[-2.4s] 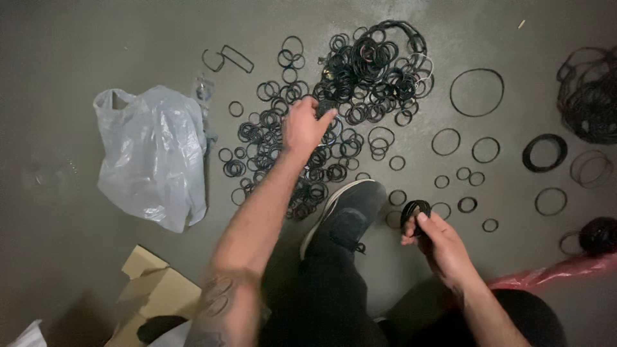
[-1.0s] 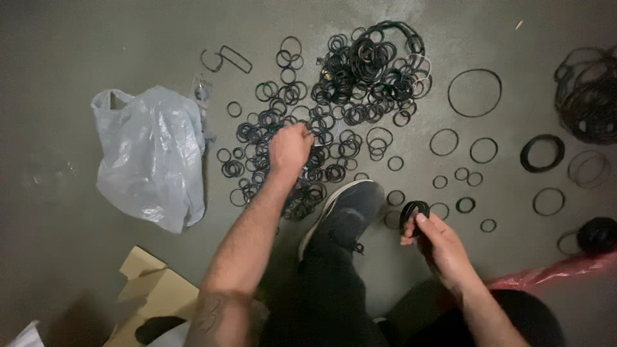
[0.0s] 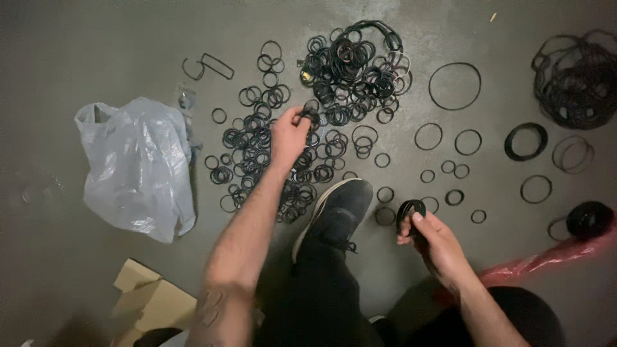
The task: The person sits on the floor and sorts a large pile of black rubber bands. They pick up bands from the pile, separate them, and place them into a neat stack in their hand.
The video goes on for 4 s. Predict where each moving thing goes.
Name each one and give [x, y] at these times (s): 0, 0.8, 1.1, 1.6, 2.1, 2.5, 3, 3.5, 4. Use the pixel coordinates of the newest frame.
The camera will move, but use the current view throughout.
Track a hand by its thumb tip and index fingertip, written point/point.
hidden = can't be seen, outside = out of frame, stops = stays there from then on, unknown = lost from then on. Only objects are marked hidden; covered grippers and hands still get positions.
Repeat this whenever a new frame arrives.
left hand: [305, 119]/[307, 112] [290, 125]/[281, 112] [307, 120]/[295, 104] [341, 90]/[340, 63] [320, 117]/[317, 123] [340, 76]/[327, 77] [312, 97]/[311, 99] [305, 124]/[300, 126] [307, 125]/[302, 114]

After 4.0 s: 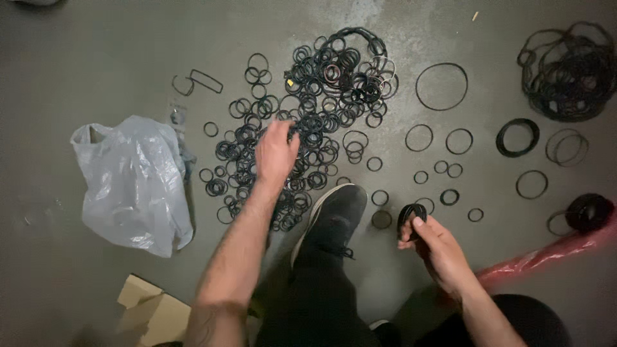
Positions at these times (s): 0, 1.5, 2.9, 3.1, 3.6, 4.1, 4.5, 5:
stack of black rubber bands: [413, 219] [422, 216] [420, 218] [420, 218] [421, 218] [460, 220] [457, 226] [443, 216]
thin black rubber band: hidden hidden hidden hidden hidden [401, 205] [437, 158] [433, 141]
left hand: [298, 135]/[292, 123] [413, 225]/[418, 218] [409, 211]/[409, 206] [407, 208]/[407, 203] [407, 208]/[409, 207] [402, 199]/[397, 198] [422, 151]/[421, 158] [389, 146]/[380, 146]
right hand: [415, 219]/[405, 228] [447, 222]/[441, 241] [414, 230]/[402, 243] [414, 232]/[401, 235] [405, 236]/[396, 234] [458, 217]/[443, 218] [453, 224]/[438, 226] [441, 213]/[425, 217]

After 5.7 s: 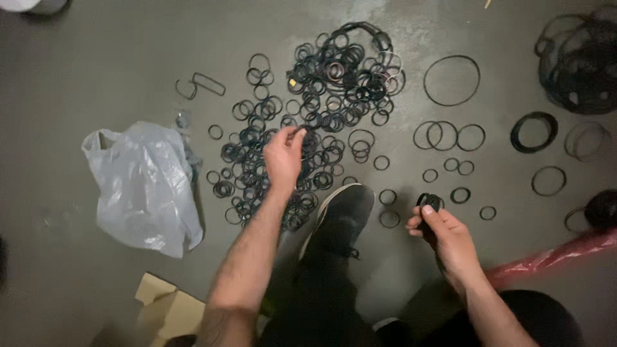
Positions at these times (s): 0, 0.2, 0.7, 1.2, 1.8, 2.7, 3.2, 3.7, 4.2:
stack of black rubber bands: [430, 208] [424, 207] [415, 210] [418, 213] [422, 213] [430, 215] [432, 219] [429, 219] [436, 218]
large wavy black rubber band: hidden hidden hidden hidden hidden hidden hidden [330, 54] [389, 120]
left hand: [303, 132]/[297, 131] [281, 135]/[283, 139] [289, 148]/[280, 138] [270, 149]/[252, 132] [306, 148]/[298, 141] [326, 103]/[326, 98] [329, 98]/[322, 105] [308, 76]/[307, 76] [343, 103]/[350, 101]
right hand: [425, 207]/[412, 213] [420, 208]/[409, 211] [414, 210]/[403, 214] [419, 215]/[406, 218] [420, 215]/[407, 218] [428, 217]/[413, 221] [430, 221]/[416, 225] [429, 223]/[414, 226] [433, 221]/[428, 227]

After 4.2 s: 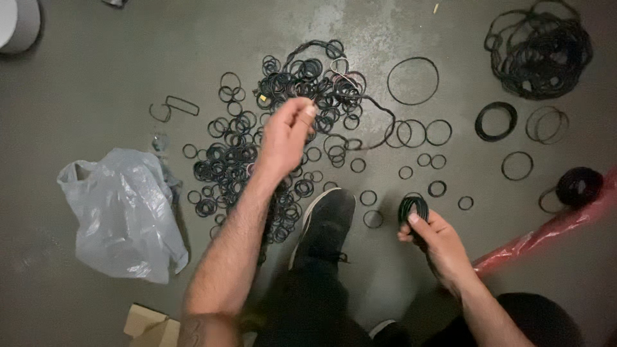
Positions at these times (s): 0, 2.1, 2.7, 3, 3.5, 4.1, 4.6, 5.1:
stack of black rubber bands: [414, 212] hidden [461, 205] [452, 196] stops
large black rubber band loops: [314, 64] [314, 64] [314, 64] [311, 95] [314, 97] [299, 77] [296, 73] [292, 104]
left hand: [309, 110]/[317, 108] [370, 178]/[365, 181] [326, 102]/[322, 79] [331, 124]/[308, 131] [302, 88]/[295, 91] [287, 84]/[280, 86] [286, 84]/[277, 102] [281, 90]/[286, 104]

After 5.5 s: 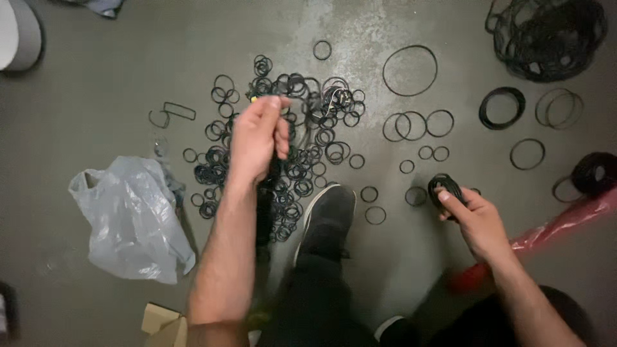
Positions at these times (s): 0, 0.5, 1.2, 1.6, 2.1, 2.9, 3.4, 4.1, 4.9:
stack of black rubber bands: [445, 193] [428, 200] [424, 203] [423, 204] [432, 201] [404, 197] [385, 195] [399, 204] [605, 93]
large black rubber band loops: [294, 125] [390, 197] [395, 203] [398, 208] [397, 209] [363, 188] [351, 203] [360, 202] [580, 102]
left hand: [278, 100]/[294, 106] [376, 159]/[384, 175] [382, 176]/[378, 183] [414, 222]/[409, 210] [404, 201]/[401, 201] [357, 186]/[354, 180] [350, 190]/[357, 190] [340, 180]/[342, 183] [359, 195]/[357, 191]
right hand: [443, 197]/[437, 194] [436, 205]/[425, 203] [422, 209]/[423, 216] [417, 219]/[417, 219] [433, 205]/[432, 215] [398, 201]/[402, 215] [386, 196]/[388, 219] [395, 213]/[402, 219] [591, 88]/[587, 120]

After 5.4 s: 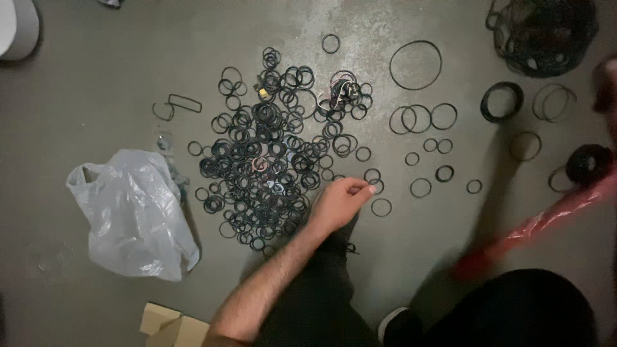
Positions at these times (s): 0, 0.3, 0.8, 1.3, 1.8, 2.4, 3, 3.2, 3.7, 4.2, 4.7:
stack of black rubber bands: [514, 145] [471, 175] [403, 219] [408, 216] [407, 220] [409, 213] [429, 206] [428, 206] [426, 208] [418, 219] [417, 221]
medium black rubber band: [303, 103] [303, 103] [303, 103] [303, 103] [306, 108] [334, 154] [415, 212] [423, 216] hidden hidden hidden
left hand: [374, 188]/[369, 190] [378, 198]/[375, 194] [392, 217]/[395, 200] [391, 208]/[389, 184] [300, 104]/[295, 106] [329, 148]/[336, 145] [411, 196]/[405, 193] [418, 201]/[410, 187] [418, 199]/[424, 193] [412, 206]/[428, 190] [413, 216]/[430, 196]
right hand: [601, 69]/[600, 88] [481, 170]/[480, 188] [405, 216]/[393, 231] [409, 213]/[417, 234] [404, 222]/[412, 241] [410, 212]/[409, 226] [432, 205]/[423, 214] [438, 201]/[433, 224] [430, 213]/[428, 238] [409, 239]/[408, 247] [406, 242]/[403, 245]

